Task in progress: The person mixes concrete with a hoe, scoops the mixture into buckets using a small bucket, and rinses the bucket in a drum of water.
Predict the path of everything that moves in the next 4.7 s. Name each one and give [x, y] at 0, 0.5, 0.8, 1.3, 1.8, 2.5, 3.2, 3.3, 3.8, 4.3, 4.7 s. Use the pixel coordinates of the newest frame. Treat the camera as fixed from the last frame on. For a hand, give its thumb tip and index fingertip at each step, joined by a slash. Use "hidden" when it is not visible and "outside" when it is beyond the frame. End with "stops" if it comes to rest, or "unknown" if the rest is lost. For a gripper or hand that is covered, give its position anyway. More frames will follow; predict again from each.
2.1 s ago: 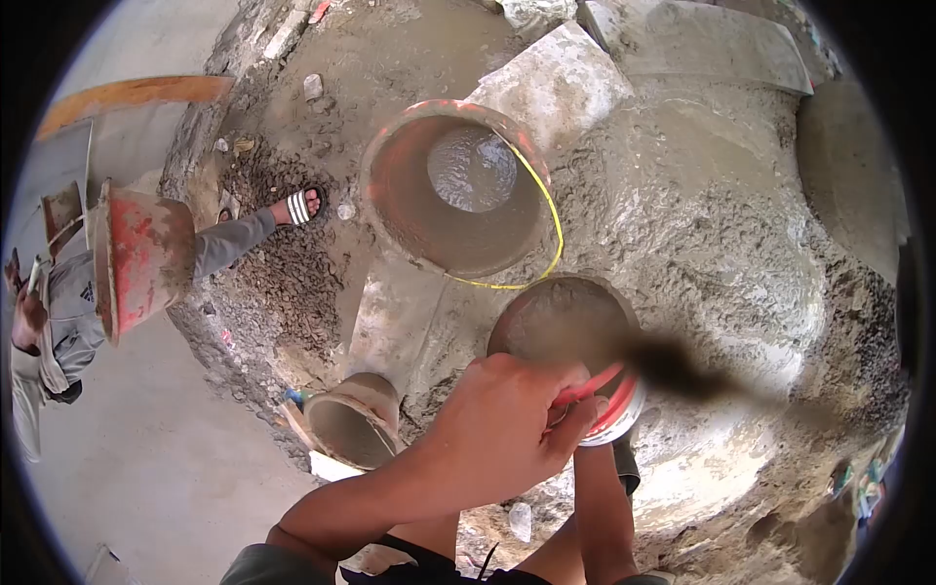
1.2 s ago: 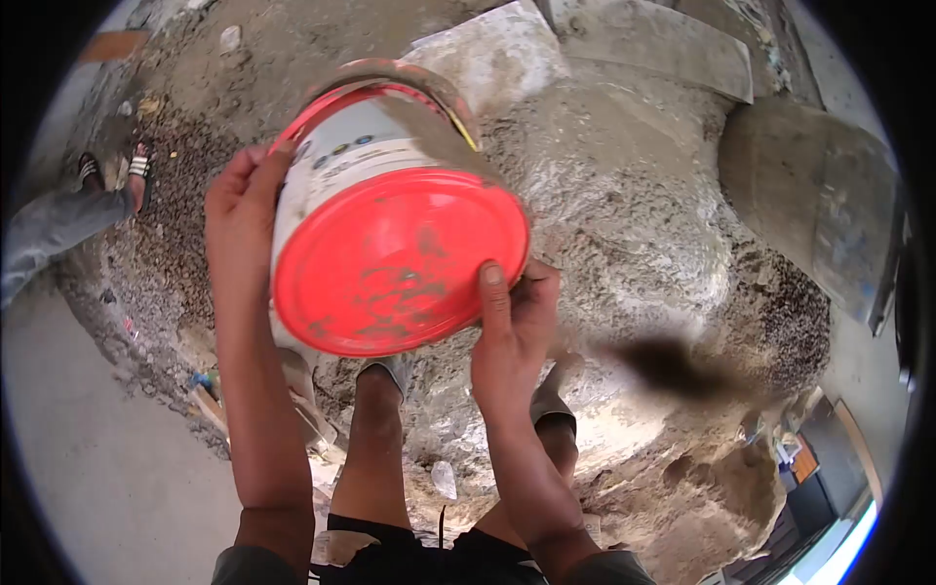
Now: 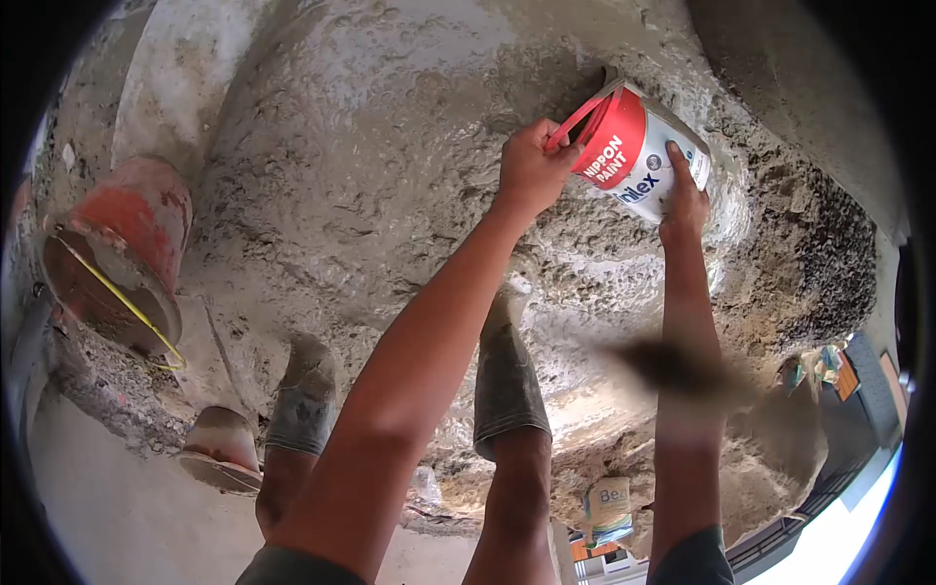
small red and white paint bucket: [638, 152] [413, 130] [322, 203] [360, 411] [257, 538] [205, 506] [363, 403] [468, 324] [340, 322] [259, 462] [220, 513]
left hand: [580, 147]/[567, 147] [338, 194]/[335, 193] [279, 295]/[274, 290] [363, 547]/[342, 547] outside [195, 513]/[198, 510] [333, 431]/[328, 433] [424, 353]/[420, 352] [305, 343]/[312, 347] [253, 551]/[245, 538] [220, 560]/[218, 559]
right hand: [668, 148]/[673, 157] [441, 87]/[474, 83] [305, 176]/[361, 143] [446, 249]/[420, 280] [255, 445]/[251, 465] [201, 513]/[194, 484] [448, 393]/[461, 347] [565, 309]/[561, 271] [350, 305]/[373, 277] [276, 357]/[282, 364] [214, 447]/[221, 455]

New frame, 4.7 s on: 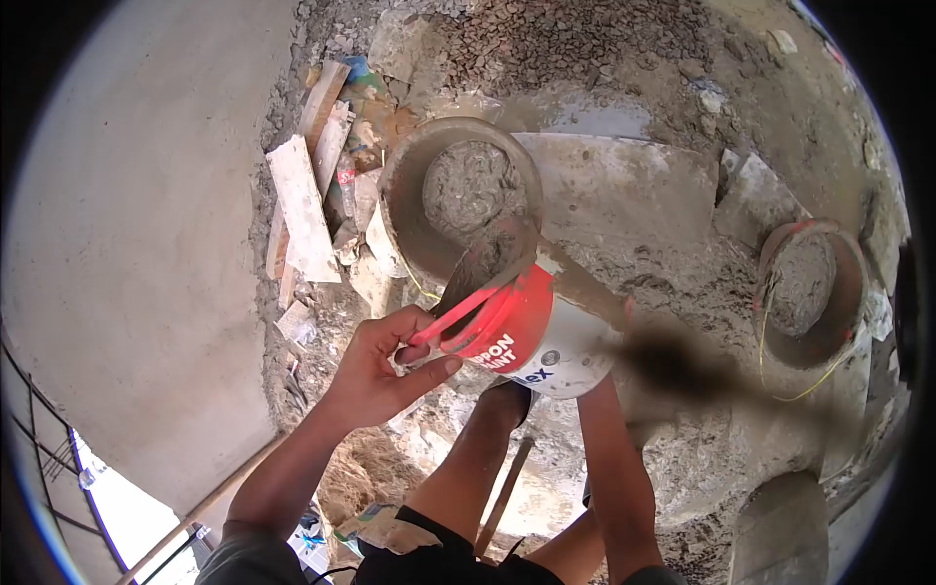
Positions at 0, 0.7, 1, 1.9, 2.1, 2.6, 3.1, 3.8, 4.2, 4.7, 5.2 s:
small red and white paint bucket: [529, 314] [423, 264] [592, 385] outside outside hidden hidden hidden outside [595, 386] [599, 374]
left hand: [456, 362]/[443, 349] [336, 245]/[342, 251] [514, 323]/[511, 339] outside unknown
right hand: [626, 299]/[580, 280] [470, 358]/[496, 336] [617, 442]/[639, 427] outside outside unknown

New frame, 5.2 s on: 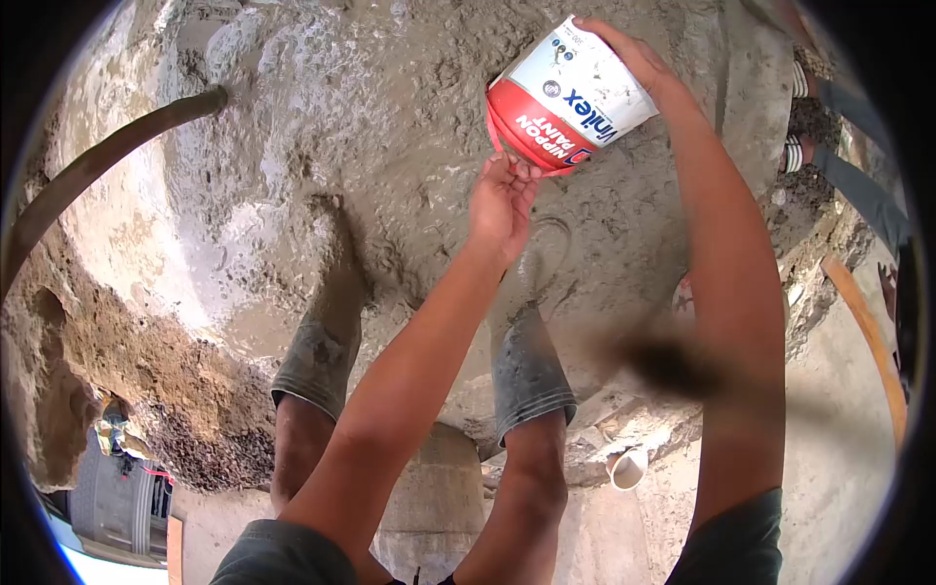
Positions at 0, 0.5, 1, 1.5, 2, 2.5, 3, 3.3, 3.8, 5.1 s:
small red and white paint bucket: [567, 99] [473, 237] [575, 413] [706, 539] [740, 463] [774, 458] outside hidden outside [441, 566]
left hand: [501, 153]/[513, 163] [445, 296]/[456, 300] [612, 569]/[603, 555] outside [763, 503]/[770, 490] [805, 413]/[799, 411] outside unknown
right hand: [574, 26]/[572, 54] [462, 170]/[458, 194] [627, 329]/[598, 318] [687, 407]/[670, 390] [707, 477]/[704, 438] [745, 505]/[739, 496] outside unknown

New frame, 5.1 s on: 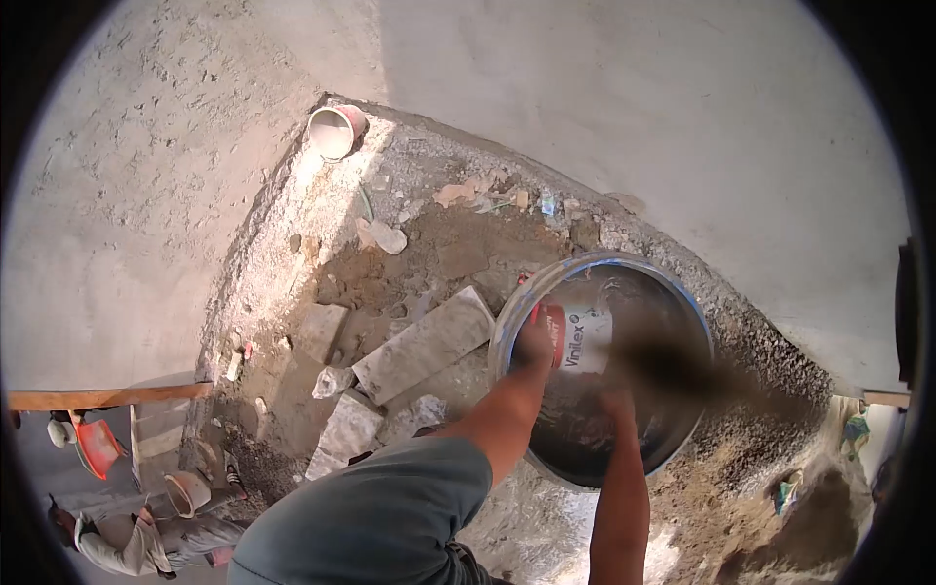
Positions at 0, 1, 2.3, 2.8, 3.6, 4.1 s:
small red and white paint bucket: [576, 336] [614, 346] [594, 362] [600, 362] [612, 208] [418, 268]
left hand: [544, 305]/[525, 310] [615, 371]/[605, 363] [581, 331]/[554, 346] [602, 331]/[579, 336] [572, 223]/[590, 227] [401, 263]/[400, 258]
right hand: [601, 390]/[603, 386] [594, 449]/[596, 458] [591, 469]/[593, 474] [590, 472]/[594, 474] [588, 470]/[592, 475] [589, 453]/[594, 456]

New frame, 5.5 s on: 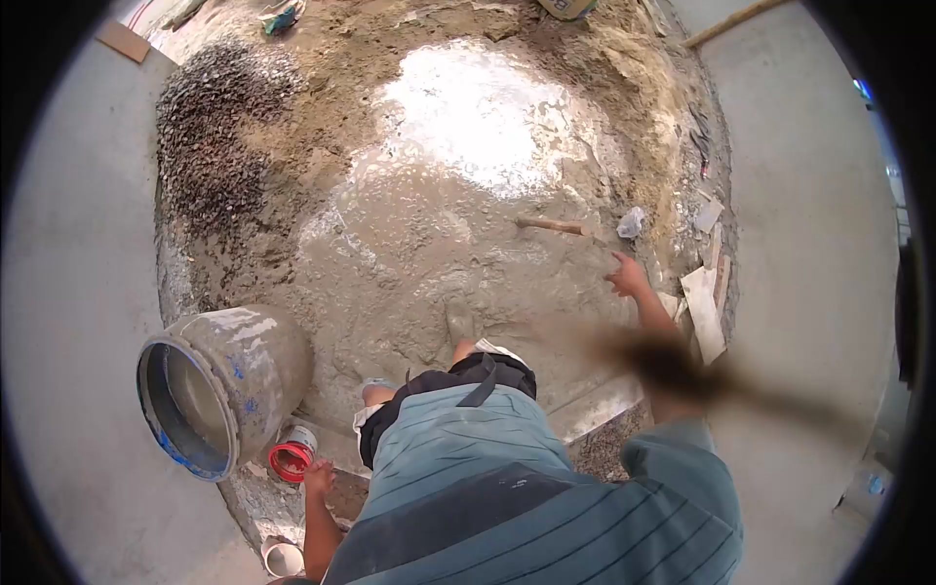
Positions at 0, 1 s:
left hand: [328, 461]/[326, 458] [398, 243]/[395, 237]
right hand: [603, 280]/[608, 275] [506, 436]/[508, 434]

